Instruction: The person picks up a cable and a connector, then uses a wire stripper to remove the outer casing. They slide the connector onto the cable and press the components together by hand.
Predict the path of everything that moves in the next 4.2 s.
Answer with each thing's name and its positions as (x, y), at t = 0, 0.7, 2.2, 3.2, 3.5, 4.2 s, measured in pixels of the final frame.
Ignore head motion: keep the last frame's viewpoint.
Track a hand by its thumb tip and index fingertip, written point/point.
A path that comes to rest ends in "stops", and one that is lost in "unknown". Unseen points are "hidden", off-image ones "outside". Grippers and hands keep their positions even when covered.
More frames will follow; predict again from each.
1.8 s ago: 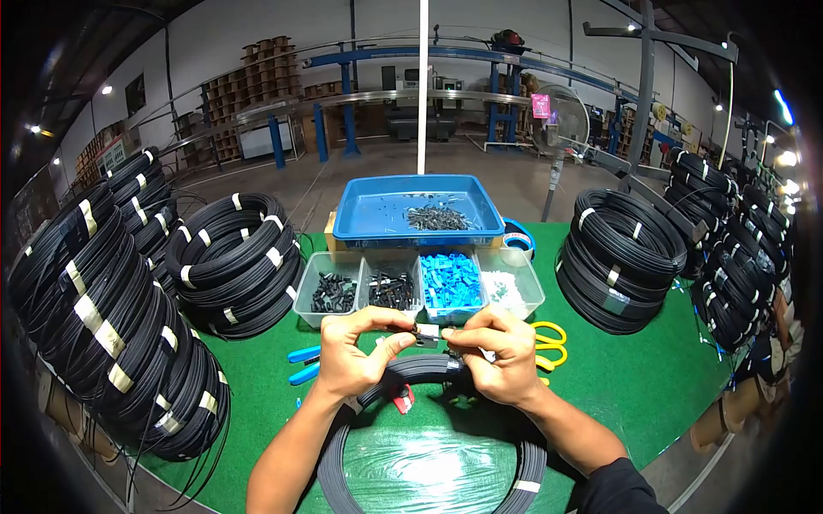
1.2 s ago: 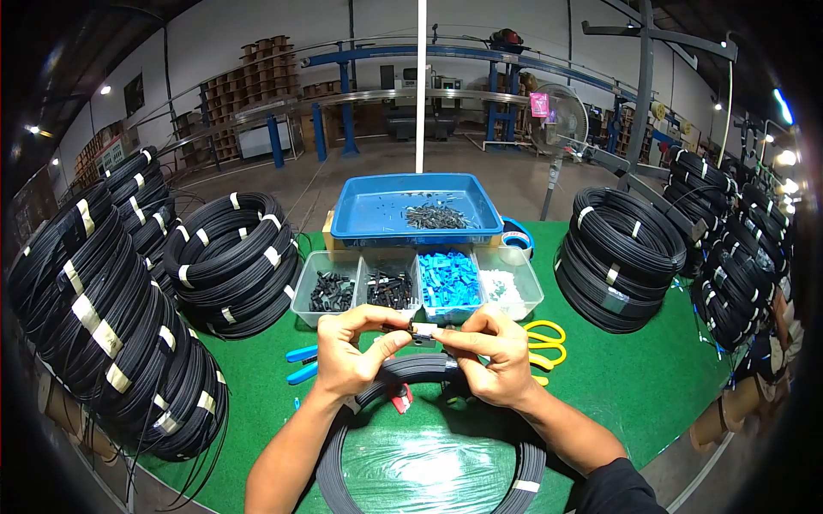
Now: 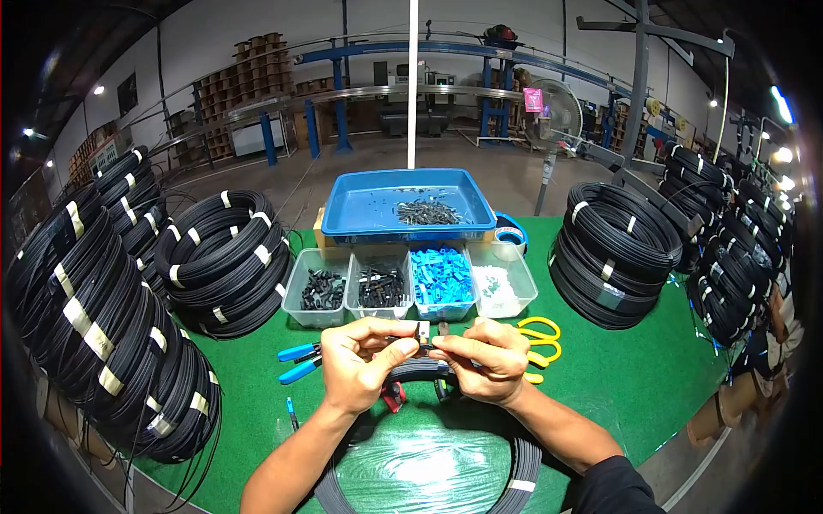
left hand: (413, 343)/(408, 328) (414, 349)/(418, 335) (421, 353)/(421, 338) (424, 366)/(425, 353) (418, 360)/(415, 348) (415, 363)/(415, 362)
right hand: (429, 355)/(435, 339) (431, 352)/(443, 338) (451, 351)/(446, 336) (455, 365)/(461, 355) (447, 357)/(451, 348) (441, 357)/(450, 351)

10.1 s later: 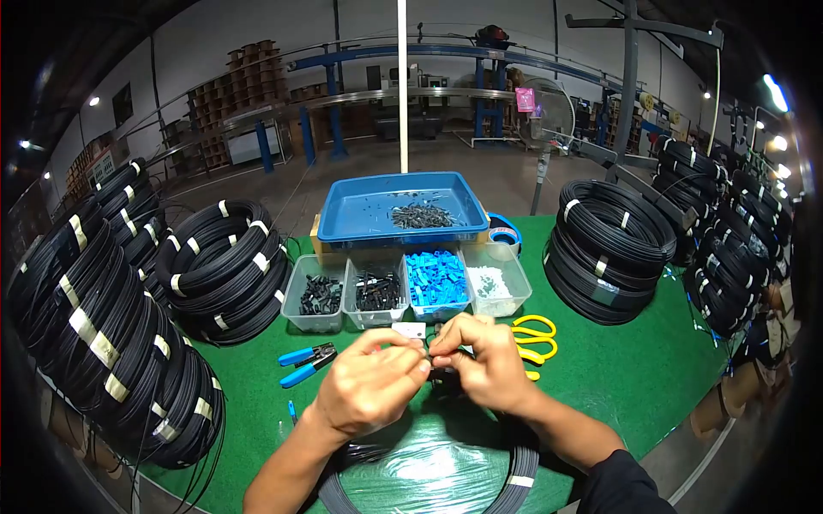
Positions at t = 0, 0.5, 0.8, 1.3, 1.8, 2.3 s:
small black connector: (428, 357) (426, 358) (428, 355) (427, 351) (422, 337) (406, 340)
left hand: (420, 372)/(425, 367) (422, 370)/(420, 363) (421, 365)/(420, 365) (417, 369)/(421, 364) (407, 352)/(407, 336) (396, 345)/(398, 335)
right hand: (440, 358)/(437, 352) (441, 364)/(441, 362) (437, 356)/(440, 352) (444, 353)/(438, 351) (454, 340)/(446, 334) (445, 364)/(420, 343)

